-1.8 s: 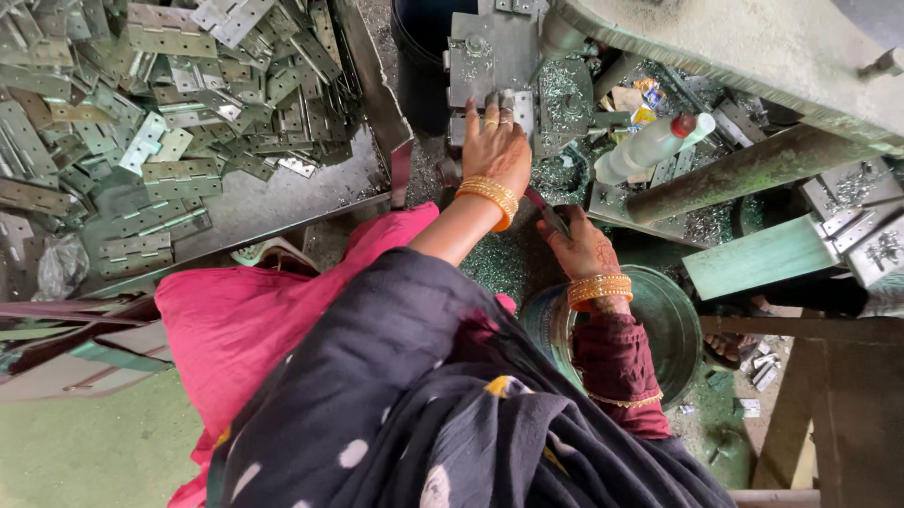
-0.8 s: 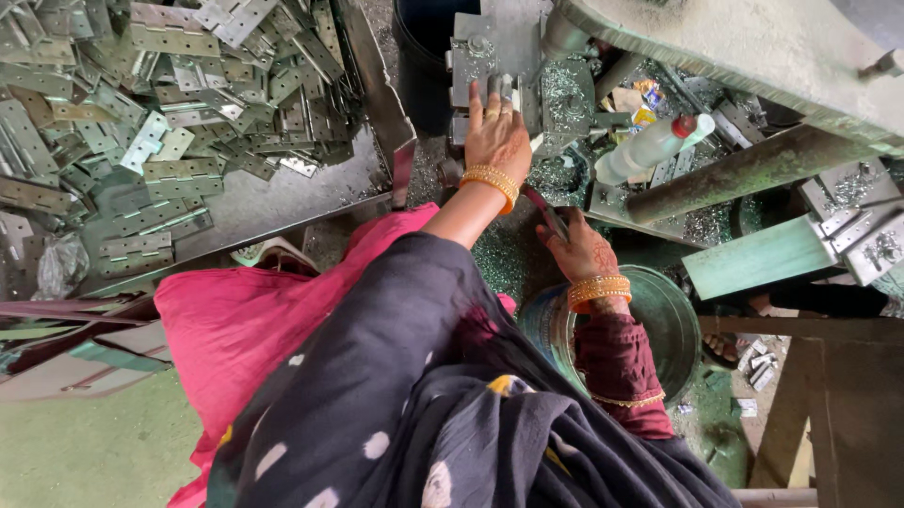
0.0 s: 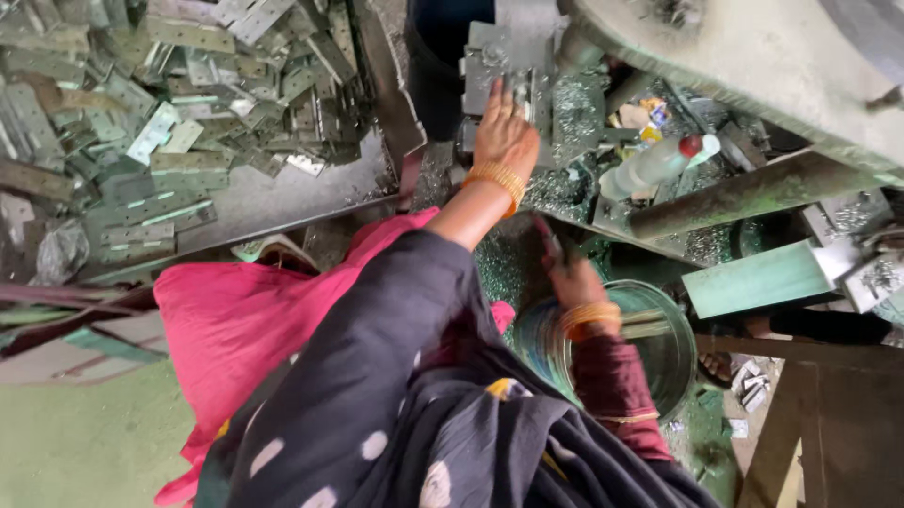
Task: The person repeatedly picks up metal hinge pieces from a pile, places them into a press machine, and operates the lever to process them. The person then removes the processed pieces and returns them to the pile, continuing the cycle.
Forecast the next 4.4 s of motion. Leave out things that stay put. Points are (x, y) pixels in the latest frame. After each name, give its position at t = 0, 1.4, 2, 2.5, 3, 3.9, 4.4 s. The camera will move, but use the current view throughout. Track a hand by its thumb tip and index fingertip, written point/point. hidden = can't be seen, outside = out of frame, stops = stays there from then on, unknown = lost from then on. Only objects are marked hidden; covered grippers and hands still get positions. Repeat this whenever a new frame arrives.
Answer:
red bent metal lever: (541, 226) (534, 204) (526, 205) (523, 197) (532, 198) (505, 206) (532, 204)
stack of steel hinges: (520, 90) (506, 74) hidden hidden hidden hidden hidden
stack of steel hinges: hidden hidden hidden hidden hidden (143, 224) (357, 128)
left hand: (519, 141)/(508, 139) (516, 118)/(506, 110) (488, 114)/(480, 91) (169, 240)/(104, 237) (166, 197)/(158, 190) (165, 223)/(146, 222) (346, 145)/(349, 128)
right hand: (541, 258)/(552, 258) (542, 248)/(557, 244) (556, 237)/(575, 219) (607, 227)/(606, 222) (605, 228)/(609, 226) (562, 247)/(566, 249) (569, 248)/(578, 240)

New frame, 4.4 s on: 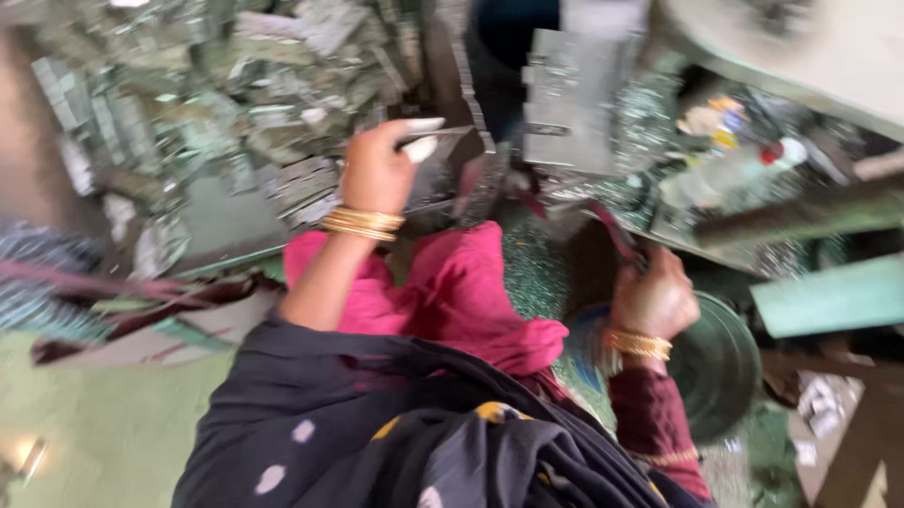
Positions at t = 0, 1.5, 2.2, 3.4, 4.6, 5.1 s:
red bent metal lever: (599, 212) (589, 231) (593, 237) (597, 229) (591, 228) (578, 235)
stack of steel hinges: (431, 134) (574, 101) (591, 68) (576, 107) (573, 82) (566, 65)
left hand: (420, 150)/(424, 133) (575, 137)/(566, 137) (590, 101)/(582, 92) (589, 154)/(575, 146) (584, 128)/(571, 128) (590, 117)/(579, 110)
right hand: (636, 258)/(647, 250) (591, 275)/(607, 280) (593, 275)/(609, 281) (596, 261)/(617, 253) (593, 269)/(605, 268) (596, 275)/(611, 276)

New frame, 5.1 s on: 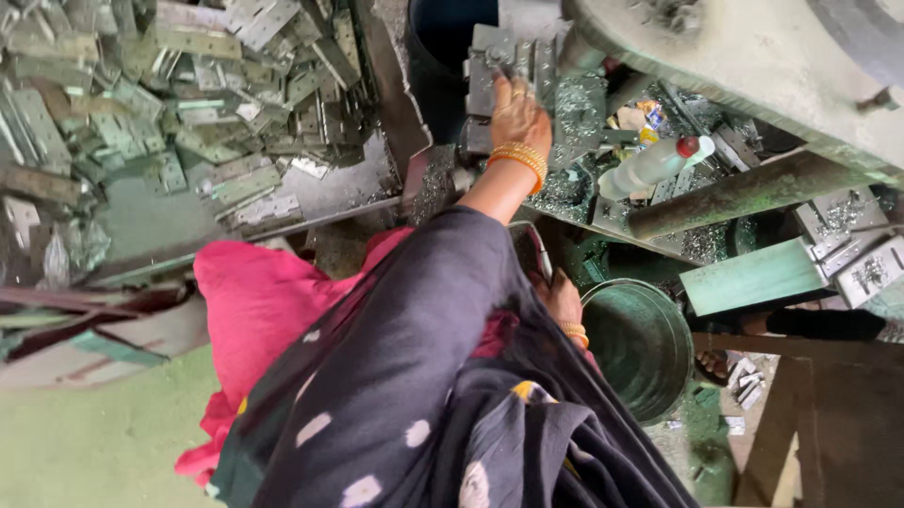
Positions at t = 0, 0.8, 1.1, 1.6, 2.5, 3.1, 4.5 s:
red bent metal lever: (534, 233) (546, 224) (549, 227) (543, 223) (556, 218) (542, 231) (546, 224)
stack of steel hinges: hidden hidden (216, 174) (267, 154) (541, 119) (540, 99) (538, 83)
left hand: (545, 118)/(535, 112) (244, 173)/(238, 162) (252, 192)/(236, 169) (281, 166)/(276, 157) (552, 168)/(535, 168) (542, 139)/(536, 130) (538, 122)/(535, 107)
right hand: (551, 270)/(564, 272) (560, 276)/(577, 277) (559, 274)/(578, 276) (550, 269)/(567, 271) (559, 253)/(582, 252) (552, 262)/(567, 267) (552, 267)/(570, 272)

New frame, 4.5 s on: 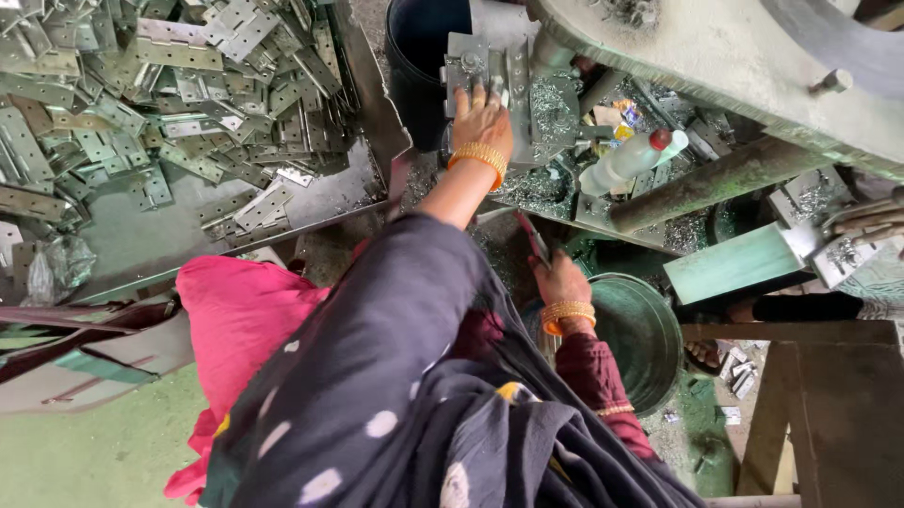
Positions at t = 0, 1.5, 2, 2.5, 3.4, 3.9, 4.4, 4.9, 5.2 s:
red bent metal lever: (523, 219) (525, 227) (525, 221) (527, 213) (526, 227) (535, 232) (533, 224) (538, 214) (528, 214)
stack of steel hinges: hidden hidden hidden hidden (258, 179) (520, 133) (512, 107) (511, 115) (501, 99)
left hand: (504, 120)/(500, 106) (517, 130)/(508, 128) (514, 137)/(503, 136) (505, 124)/(499, 122) (272, 168)/(258, 168) (535, 173)/(534, 148) (522, 147)/(513, 147) stops

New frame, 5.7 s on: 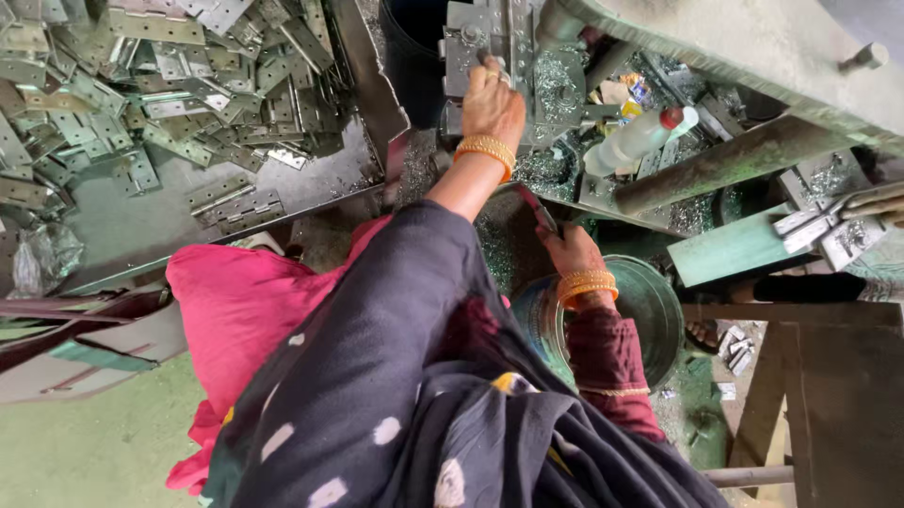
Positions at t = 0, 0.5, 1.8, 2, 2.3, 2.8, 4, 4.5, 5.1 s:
red bent metal lever: (527, 196) (519, 216) (531, 199) (531, 205) (531, 208) (527, 206) stops
stack of steel hinges: (504, 59) (504, 52) (510, 115) (507, 95) (506, 91) (496, 62) hidden hidden hidden
left hand: (510, 117)/(494, 118) (507, 95)/(500, 91) (518, 144)/(503, 133) (519, 138)/(503, 133) (517, 129)/(505, 125) (508, 110)/(497, 105) (257, 213)/(215, 184) (267, 172)/(266, 165) (280, 203)/(270, 186)
right hand: (531, 249)/(543, 252) (532, 249)/(543, 253) (536, 221)/(557, 212) (532, 241)/(547, 237) (531, 247)/(542, 249) (533, 245)/(544, 241) (536, 244)/(550, 251) stops

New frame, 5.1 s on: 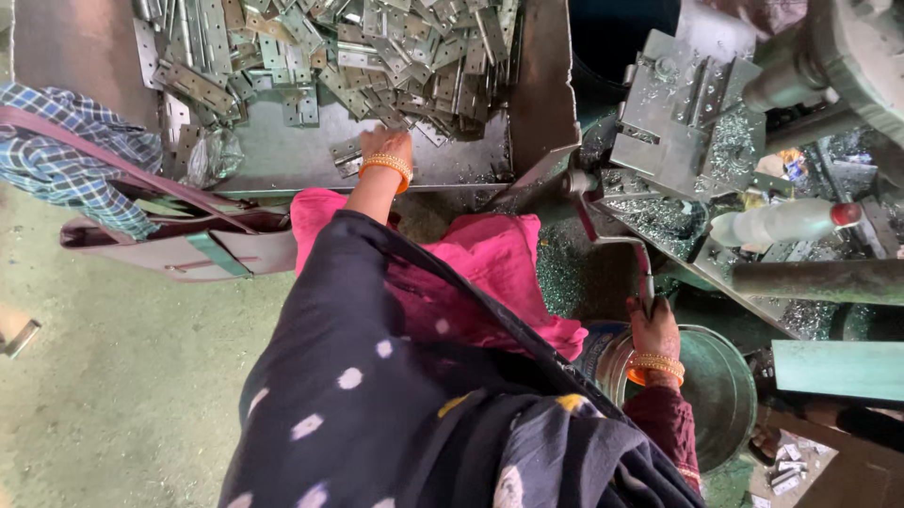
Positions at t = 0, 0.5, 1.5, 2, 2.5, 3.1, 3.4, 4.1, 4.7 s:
red bent metal lever: (636, 244) (654, 250) (633, 254) (631, 261) (639, 255) (629, 250) (641, 252) (659, 249) (650, 241)
stack of steel hinges: (390, 127) (541, 177) (675, 127) (671, 129) (671, 117) (664, 102) (672, 91) (726, 167) (670, 137)
left hand: (404, 160)/(401, 141) (542, 168)/(533, 148) (666, 173)/(653, 165) (669, 159)/(663, 139) (664, 152)/(662, 133) (666, 145)/(668, 123) (670, 135)/(670, 114) (703, 183)/(722, 173) (666, 170)/(654, 156)
right hand: (633, 296)/(649, 302) (560, 232)/(573, 205) (624, 289)/(637, 297) (627, 290)/(634, 298) (627, 288)/(635, 298) (628, 287)/(633, 296) (627, 295)/(634, 302) (651, 266)/(673, 268) (636, 275)/(660, 273)

